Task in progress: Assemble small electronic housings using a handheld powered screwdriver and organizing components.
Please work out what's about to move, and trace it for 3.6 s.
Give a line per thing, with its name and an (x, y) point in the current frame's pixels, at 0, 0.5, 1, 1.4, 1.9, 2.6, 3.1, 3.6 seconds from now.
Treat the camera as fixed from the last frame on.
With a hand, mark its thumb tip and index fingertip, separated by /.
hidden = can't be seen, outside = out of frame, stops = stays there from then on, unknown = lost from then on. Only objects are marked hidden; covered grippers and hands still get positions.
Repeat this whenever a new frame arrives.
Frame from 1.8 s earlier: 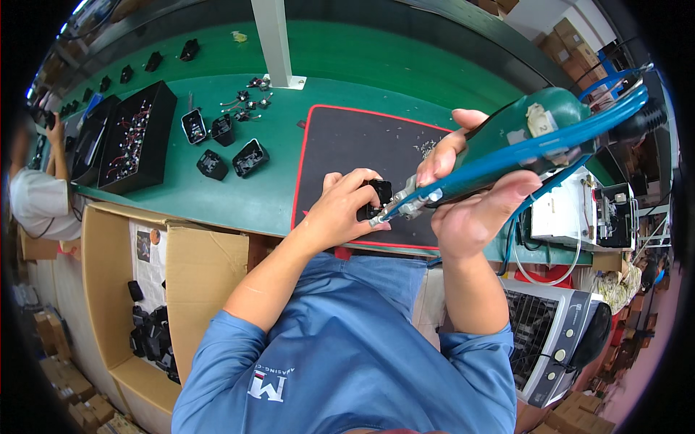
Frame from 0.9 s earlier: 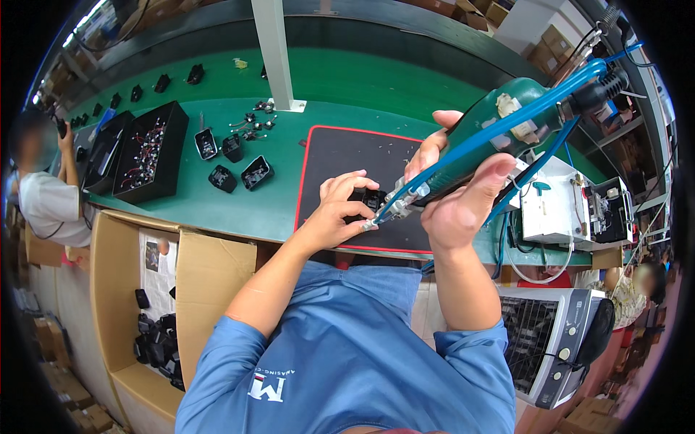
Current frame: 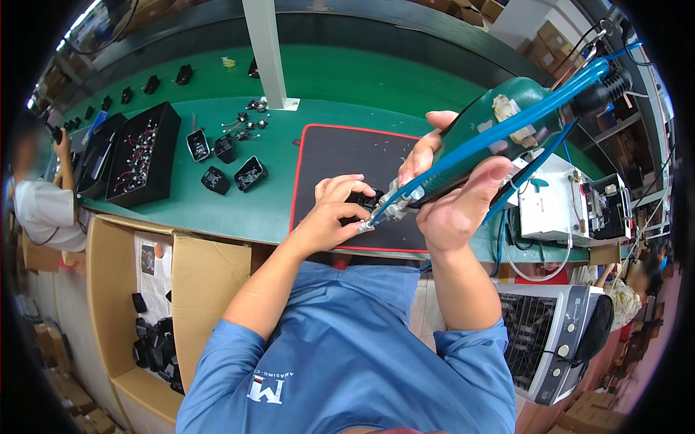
green powered screwdriver: (489, 133) (482, 139) (477, 142) (521, 126) (463, 132) (451, 113) (521, 121) (510, 63)
black plastic housing: (365, 205) (366, 208) (364, 206) (364, 210) (363, 212) (364, 214) (331, 73) (305, 64)
left hand: (367, 228)/(366, 222) (371, 239)/(380, 186) (374, 236)/(365, 210) (374, 238)/(371, 192) (376, 242)/(373, 191) (373, 238)/(375, 187) (332, 96)/(332, 65) (266, 183)/(248, 149)
right hand: (517, 179)/(427, 117) (510, 182)/(427, 119) (498, 185)/(424, 127) (569, 169)/(463, 89) (503, 175)/(410, 117) (497, 142)/(419, 98) (492, 139)/(505, 105) (320, 163)/(318, 151)

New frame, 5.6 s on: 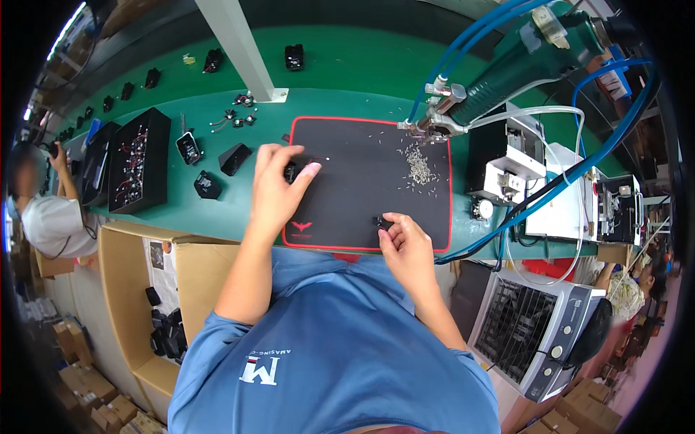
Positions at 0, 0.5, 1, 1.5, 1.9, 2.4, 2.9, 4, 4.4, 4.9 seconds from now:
green powered screwdriver: (516, 67) (516, 67) (516, 67) (516, 67) (516, 67) (516, 67) (507, 89) (540, 107) (489, 114) (480, 132)
black plastic housing: (291, 171) (338, 204) (336, 211) (353, 212) (348, 211) stops
small wired component: (383, 222) (389, 226) (395, 229) (378, 223) (361, 219) (354, 223) (360, 219) stops
left hand: (315, 176)/(305, 154) (350, 224)/(365, 197) (344, 241)/(350, 187) (364, 237)/(369, 187) (364, 235)/(368, 187) (362, 233)/(368, 190) (368, 238)/(358, 212) (370, 234)/(360, 210) stops
right hand: (382, 234)/(388, 216) (384, 234)/(387, 227) (400, 236)/(399, 226) (385, 229)/(384, 223) (367, 225)/(366, 220) (364, 227)/(363, 217) (575, 109)/(490, 48) (618, 145)/(513, 44) (567, 151)/(458, 66) (567, 181)/(445, 84)

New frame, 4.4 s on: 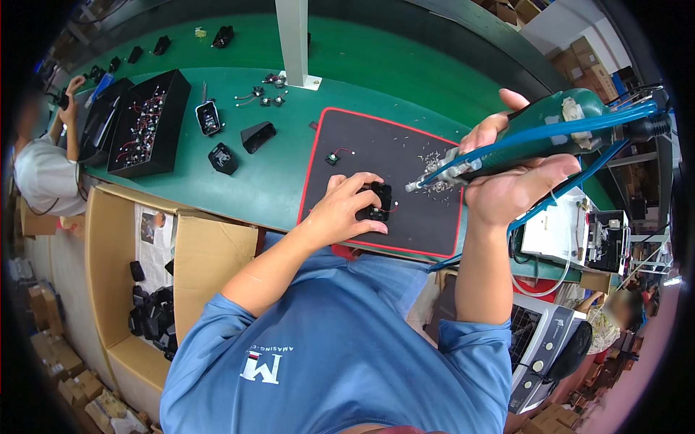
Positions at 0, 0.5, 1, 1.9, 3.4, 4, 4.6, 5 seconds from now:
green powered screwdriver: (530, 136) (523, 149) (556, 133) (500, 177) (472, 166) (545, 147) (533, 101) (533, 101)
black plastic housing: (376, 202) (375, 200) (375, 203) (374, 201) (371, 204) (373, 64) (343, 44) (343, 44)
black plastic housing: (258, 137) (258, 137) (258, 137) (258, 137) (258, 137) (258, 137) (293, 152) (320, 164)
small wired component: (332, 158) (332, 158) (332, 158) (332, 158) (332, 158) (332, 158) (333, 157) (389, 215)
left hand: (381, 234)/(374, 209) (382, 231)/(374, 210) (382, 233)/(373, 211) (380, 231)/(373, 210) (378, 236)/(377, 189) (358, 89)/(364, 52) (276, 131)/(269, 104) (308, 163)/(320, 145)
right hand: (584, 175)/(502, 90) (581, 198)/(492, 103) (611, 171)/(540, 81) (543, 228)/(453, 136) (505, 218)/(430, 137) (585, 178)/(555, 119) (346, 166)/(334, 156) (389, 219)/(390, 209)

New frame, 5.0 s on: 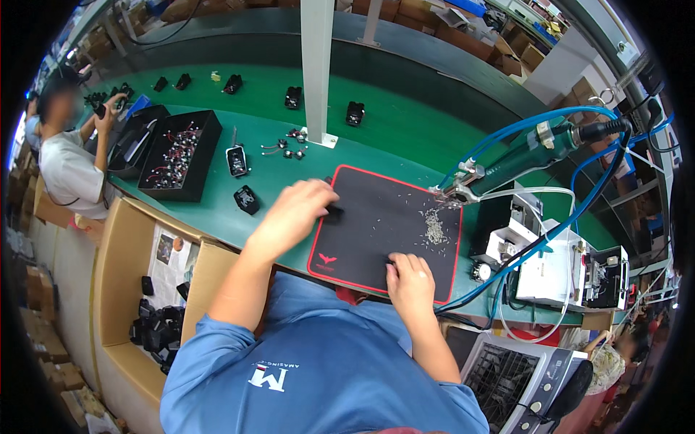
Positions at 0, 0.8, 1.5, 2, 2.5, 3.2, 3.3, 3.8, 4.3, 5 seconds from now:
green powered screwdriver: (521, 155) (521, 155) (521, 155) (529, 171) (483, 227) (492, 224) (491, 223) (477, 226) (513, 218) (459, 214)
black plastic housing: (332, 214) (371, 244) (378, 254) (377, 248) (377, 247) (377, 246) (376, 246) (376, 246) (375, 252) (372, 252)
small wired component: (391, 264) (404, 271) (377, 266) (374, 259) hidden hidden hidden hidden hidden hidden
left hand: (322, 212)/(333, 197) (365, 272)/(383, 231) (375, 282)/(393, 242) (378, 274)/(380, 247) (377, 278)/(377, 257) (377, 276)/(376, 256) (377, 275)/(375, 257) (374, 270)/(374, 257) (378, 277)/(383, 243) (378, 281)/(378, 255)
right hand: (391, 267)/(392, 258) (400, 275)/(404, 267) (384, 270)/(383, 259) (555, 176)/(515, 138) (507, 265)/(438, 193) (513, 262)/(441, 189) (514, 262)/(441, 190) (499, 263)/(433, 200) (568, 266)/(468, 163) (485, 255)/(432, 188)

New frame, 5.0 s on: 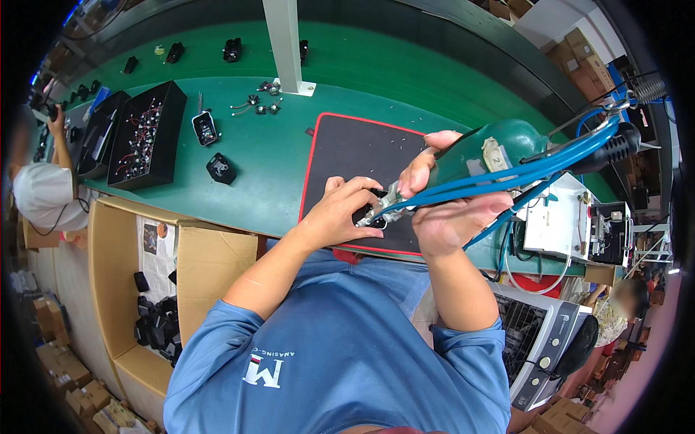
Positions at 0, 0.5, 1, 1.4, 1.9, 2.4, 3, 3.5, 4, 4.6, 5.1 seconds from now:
green powered screwdriver: (476, 165) (488, 146) (560, 166) (574, 108) (574, 108) (574, 108) (574, 108) (574, 108) (574, 108) (566, 142) (493, 167)
black plastic housing: (368, 208) (375, 207) (344, 56) (321, 49) stops
black plastic housing: (221, 168) (221, 168) (221, 168) (227, 167) (233, 166) (305, 180) (365, 191) (376, 203) stops
small wired component: hidden hidden hidden hidden (277, 108) (359, 186) (397, 224) (379, 212) (372, 214) (376, 214) hidden
left hand: (377, 237)/(374, 209) (376, 234)/(382, 186) (349, 77)/(349, 43) (269, 151)/(251, 140) (256, 174)/(215, 154) (311, 194)/(309, 155) (354, 220)/(372, 174) (375, 225)/(387, 182) (376, 226)/(389, 185) (380, 228)/(375, 206) (382, 229)/(374, 209)
right hand: (507, 215)/(434, 132) (545, 199)/(448, 113) (575, 200)/(519, 131) (356, 167)/(362, 142) (280, 116)/(279, 100) (355, 189)/(360, 179) (393, 234)/(398, 215) (379, 218)/(382, 208) (380, 218)/(381, 205) (589, 179)/(511, 93) (507, 211)/(444, 139)

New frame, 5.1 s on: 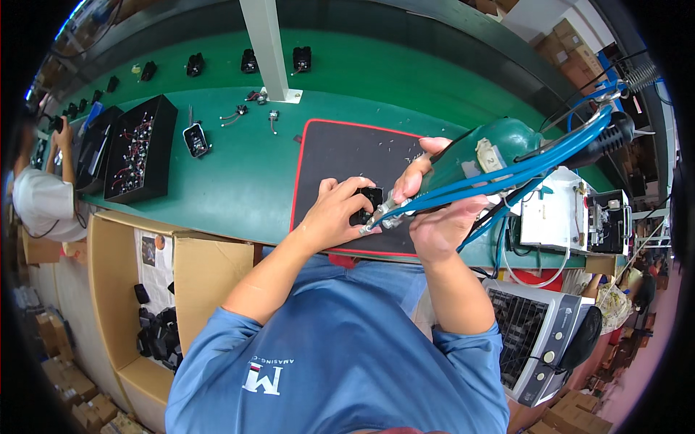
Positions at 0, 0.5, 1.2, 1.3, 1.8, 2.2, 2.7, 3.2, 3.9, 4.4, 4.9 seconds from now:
green powered screwdriver: (472, 165) (476, 176) (462, 142) (462, 143) (446, 152) (585, 142) (530, 108) stops
black plastic housing: (367, 205) (366, 204) (364, 211) (364, 212) (363, 210) (351, 111) (309, 62) stops
small wired component: (274, 115) (274, 115) (274, 115) (274, 115) (274, 115) (274, 115) (284, 118) (293, 121) (344, 213) hidden hidden
black plastic housing: hidden hidden hidden hidden hidden hidden hidden (187, 281) (190, 281) (187, 276) (146, 268)
left hand: (375, 233)/(366, 214) (373, 231)/(365, 211) (373, 236)/(369, 202) (373, 236)/(369, 203) (371, 236)/(372, 192) (353, 134)/(360, 84) (303, 135)/(302, 121) (171, 308)/(165, 303) (210, 289)/(188, 263) (202, 285)/(196, 282) (150, 271)/(144, 267)
right hand: (494, 209)/(428, 139) (484, 216)/(423, 150) (479, 190)/(415, 120) (478, 191)/(415, 121) (461, 193)/(408, 129) (596, 175)/(551, 96) (359, 195)/(370, 176) (292, 123)/(292, 113) (352, 217)/(350, 209) (342, 217)/(341, 211) (342, 218)/(339, 211)

